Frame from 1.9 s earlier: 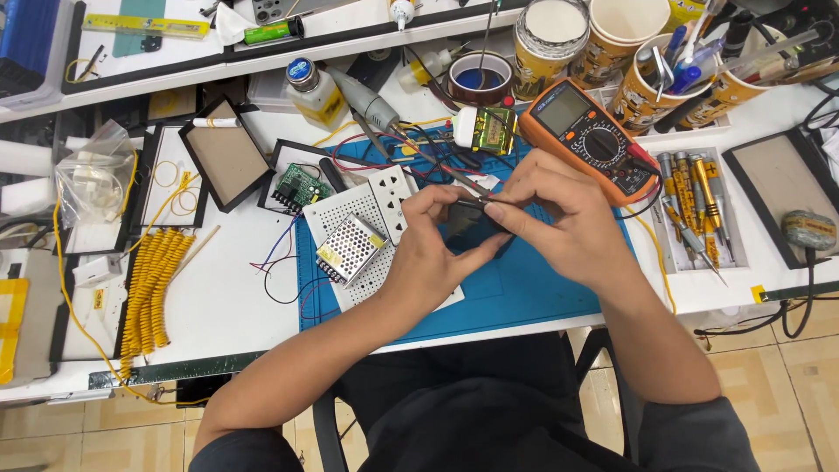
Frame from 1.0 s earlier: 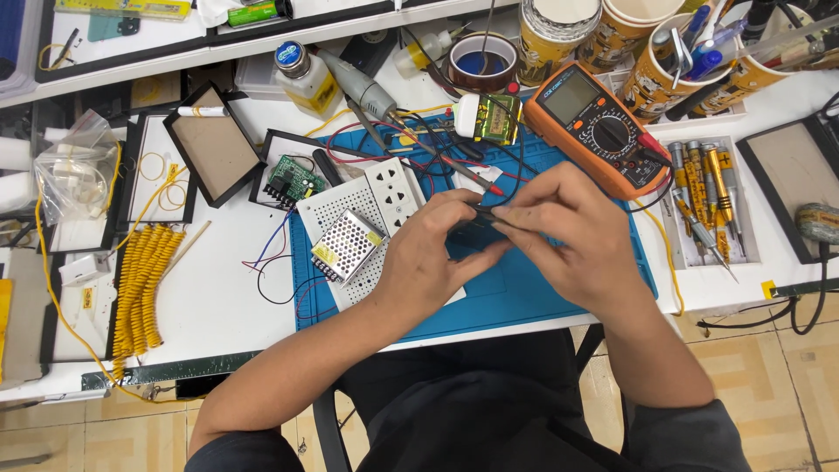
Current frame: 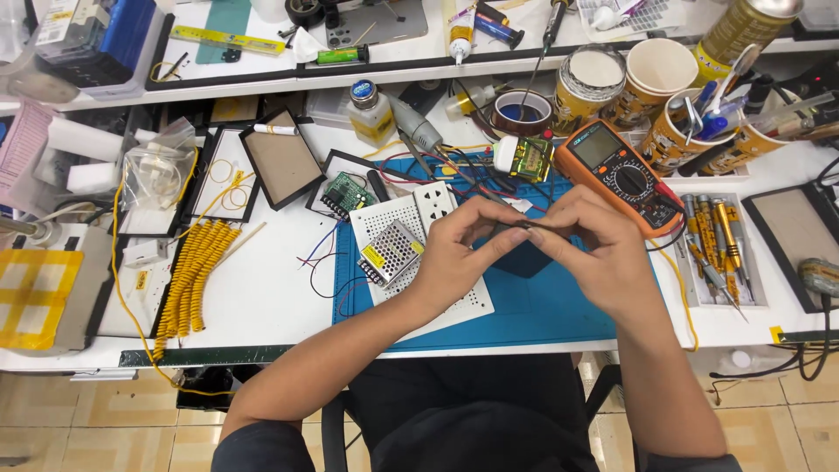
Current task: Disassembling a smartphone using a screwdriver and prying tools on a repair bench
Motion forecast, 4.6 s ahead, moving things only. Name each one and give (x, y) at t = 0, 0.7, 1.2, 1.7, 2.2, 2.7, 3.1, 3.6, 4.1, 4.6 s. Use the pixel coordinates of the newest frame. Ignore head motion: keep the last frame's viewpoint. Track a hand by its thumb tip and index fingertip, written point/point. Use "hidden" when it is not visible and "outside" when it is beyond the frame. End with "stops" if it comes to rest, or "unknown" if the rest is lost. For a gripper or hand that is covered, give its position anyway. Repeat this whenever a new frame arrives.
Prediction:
thin metal prying blade: (519, 224) (533, 239) (532, 237) (533, 235) (534, 236) (525, 233) (523, 237) (524, 232) (539, 235) (526, 243)
left hand: (523, 234)/(521, 218) (529, 244)/(527, 235) (523, 240)/(518, 236) (524, 239)/(522, 235) (529, 243)/(525, 241) (523, 243)/(528, 230) (487, 226)/(530, 222) (532, 255)/(523, 208) (527, 240)/(525, 225) (532, 253)/(529, 241)
right hand: (530, 231)/(533, 228) (529, 253)/(542, 208) (575, 264)/(561, 254) (570, 261)/(559, 254) (548, 251)/(554, 235) (541, 241)/(538, 221) (544, 237)/(535, 232) (550, 230)/(541, 232) (543, 246)/(548, 237) (530, 265)/(539, 229)

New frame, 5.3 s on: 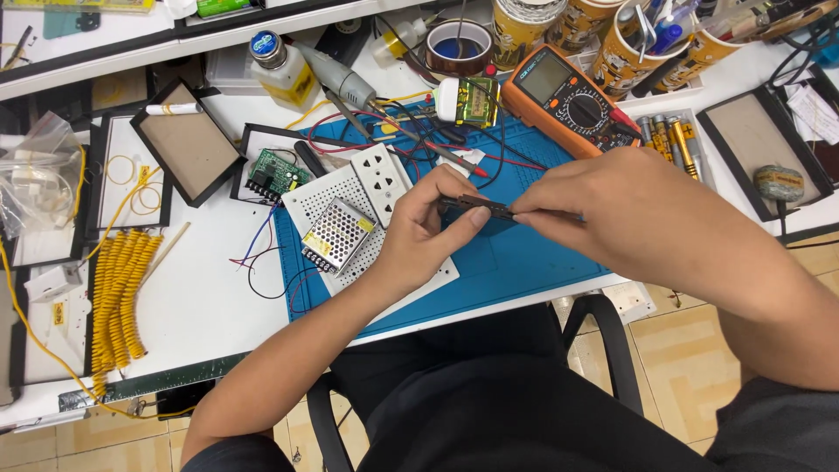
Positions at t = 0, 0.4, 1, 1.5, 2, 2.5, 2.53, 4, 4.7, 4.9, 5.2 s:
thin metal prying blade: (488, 205) (491, 207) (491, 209) (479, 204) (472, 189) (477, 191) (477, 191) (556, 144) (380, 114) (381, 127) (380, 127)
left hand: (483, 210)/(477, 208) (488, 212)/(488, 202) (487, 215)/(486, 205) (485, 215)/(481, 208) (505, 227)/(441, 195) (507, 231)/(459, 193) (507, 231)/(459, 194) (512, 233)/(462, 200) (511, 237)/(472, 222) (509, 231)/(475, 215) (509, 230)/(483, 211)
right hand: (527, 221)/(518, 219) (525, 216)/(559, 230) (582, 205)/(554, 223) (483, 214)/(487, 202) (487, 198)/(493, 196) (487, 201)/(497, 205) (487, 201)/(498, 205) (570, 146)/(575, 164) (389, 110)/(393, 113) (380, 101)/(386, 110) (502, 189)/(497, 192)

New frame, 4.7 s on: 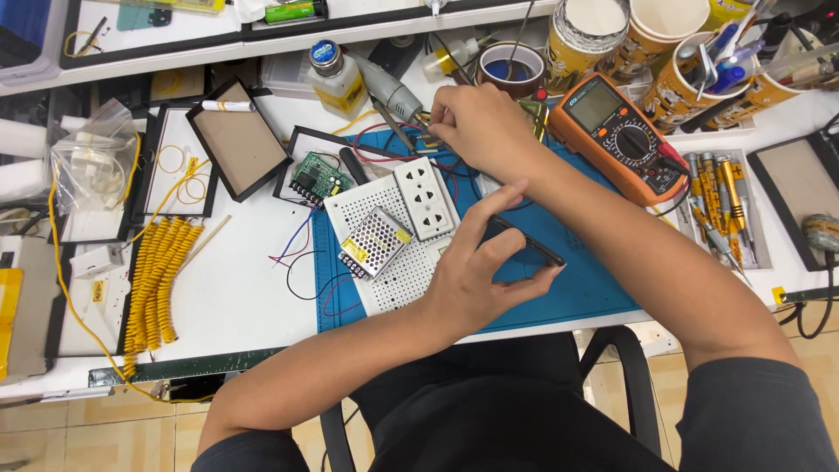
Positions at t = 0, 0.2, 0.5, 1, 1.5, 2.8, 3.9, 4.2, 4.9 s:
black smartphone: (526, 243) (523, 243) (528, 241) (536, 241) (533, 240) (545, 240) (541, 230) (524, 232) (522, 239)
left hand: (554, 265)/(518, 247) (553, 259)/(523, 242) (553, 259)/(531, 238) (565, 254)/(550, 236) (563, 253)/(552, 236) (565, 244)/(565, 234) (566, 248)/(565, 226) (550, 256)/(554, 226) (544, 261)/(543, 211)
right hand: (436, 127)/(440, 130) (429, 118)/(434, 126) (551, 218)/(545, 219) (570, 245)/(561, 255) (572, 231)/(582, 263) (582, 246)/(573, 227) (589, 253)/(588, 237) (550, 245)/(554, 240) (553, 245)/(554, 239)

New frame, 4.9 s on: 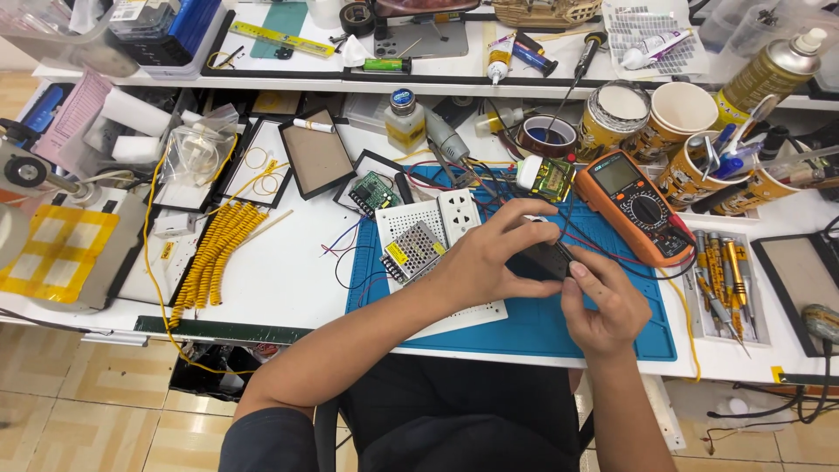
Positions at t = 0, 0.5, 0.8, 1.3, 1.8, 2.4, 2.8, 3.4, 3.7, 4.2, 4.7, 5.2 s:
black smartphone: (543, 260) (548, 258) (545, 257) (558, 254) (562, 255) (571, 263) (575, 283) (585, 288) (593, 291) (602, 285) (568, 233) (468, 167)
left hand: (559, 282)/(564, 235) (532, 232)/(555, 220) (534, 233)/(550, 222) (545, 246)/(555, 223) (554, 252)/(559, 225) (556, 265)/(565, 236) (552, 277)/(573, 251) (544, 276)/(571, 248) (537, 277)/(555, 259) (581, 329)/(591, 255) (535, 268)/(571, 177) (479, 175)/(451, 103)
right hand: (569, 270)/(570, 264) (567, 263)/(574, 267) (568, 264)/(574, 271) (575, 268)/(580, 274) (576, 272)/(580, 278) (593, 288)/(599, 292) (612, 316)/(623, 324) (629, 322)/(638, 335) (646, 327)/(655, 343) (658, 314)/(664, 334) (620, 241)/(659, 178) (485, 232)/(484, 185)

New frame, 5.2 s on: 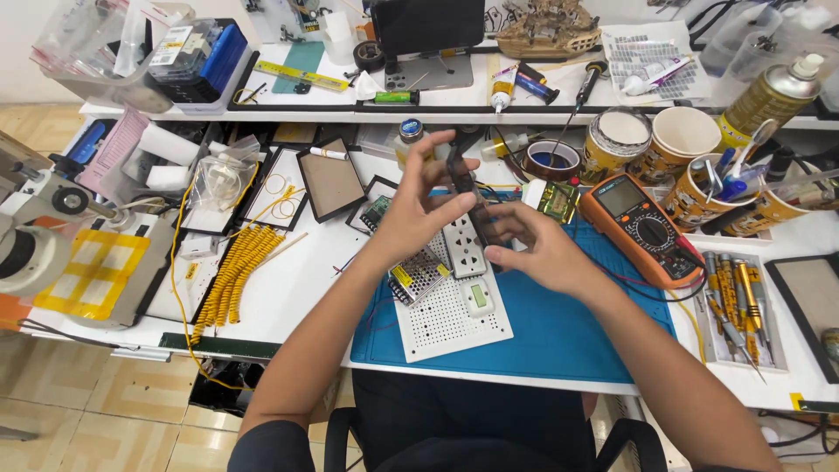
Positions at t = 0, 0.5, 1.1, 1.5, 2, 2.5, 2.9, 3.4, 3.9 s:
black smartphone: (468, 193) (464, 228) stops
left hand: (476, 202)/(451, 134) (456, 188)/(444, 144) (456, 192)/(440, 144) (450, 195)/(436, 147) (446, 196)/(431, 150) (453, 197)/(437, 150) (443, 201)/(433, 161) (444, 202)/(432, 161) (440, 204)/(424, 161)
right hand: (486, 254)/(486, 210) (477, 264)/(482, 228) (478, 269)/(479, 219) (476, 270)/(477, 219) (472, 268)/(470, 221) stops

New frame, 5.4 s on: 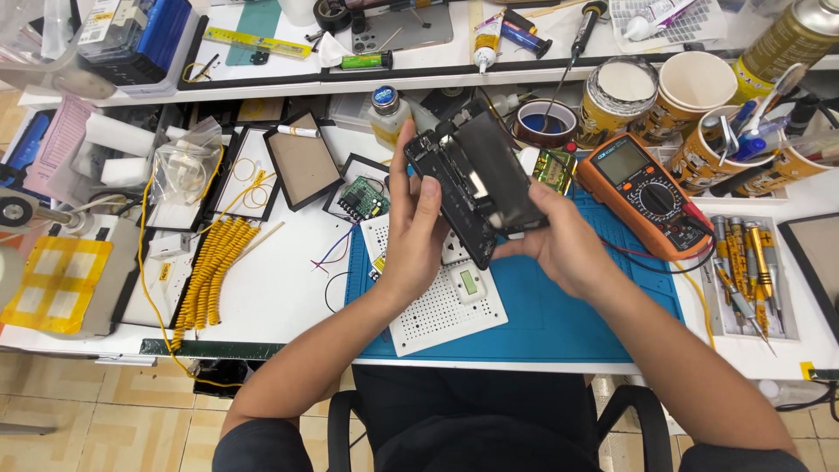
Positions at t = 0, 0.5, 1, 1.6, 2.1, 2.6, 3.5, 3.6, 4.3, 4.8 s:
black smartphone: (472, 187) (520, 190) (526, 203) (529, 207) (581, 284) (589, 284) (562, 290) stops
left hand: (428, 182)/(406, 132) (499, 250)/(441, 120) (498, 262)/(439, 140) (508, 271)/(441, 145) (555, 339)/(552, 212) (562, 341)/(549, 230) (540, 335)/(534, 236) (529, 313)/(533, 248) (514, 272)/(524, 259) (516, 270)/(530, 257)
right hand: (530, 189)/(496, 171) (603, 136)/(564, 148) (613, 145)/(581, 164) (608, 149)/(577, 160) (659, 242)/(637, 261) (633, 249)/(626, 248) (602, 268)/(608, 261) (603, 268)/(610, 254) (775, 277)/(771, 263) (755, 286)/(757, 281)

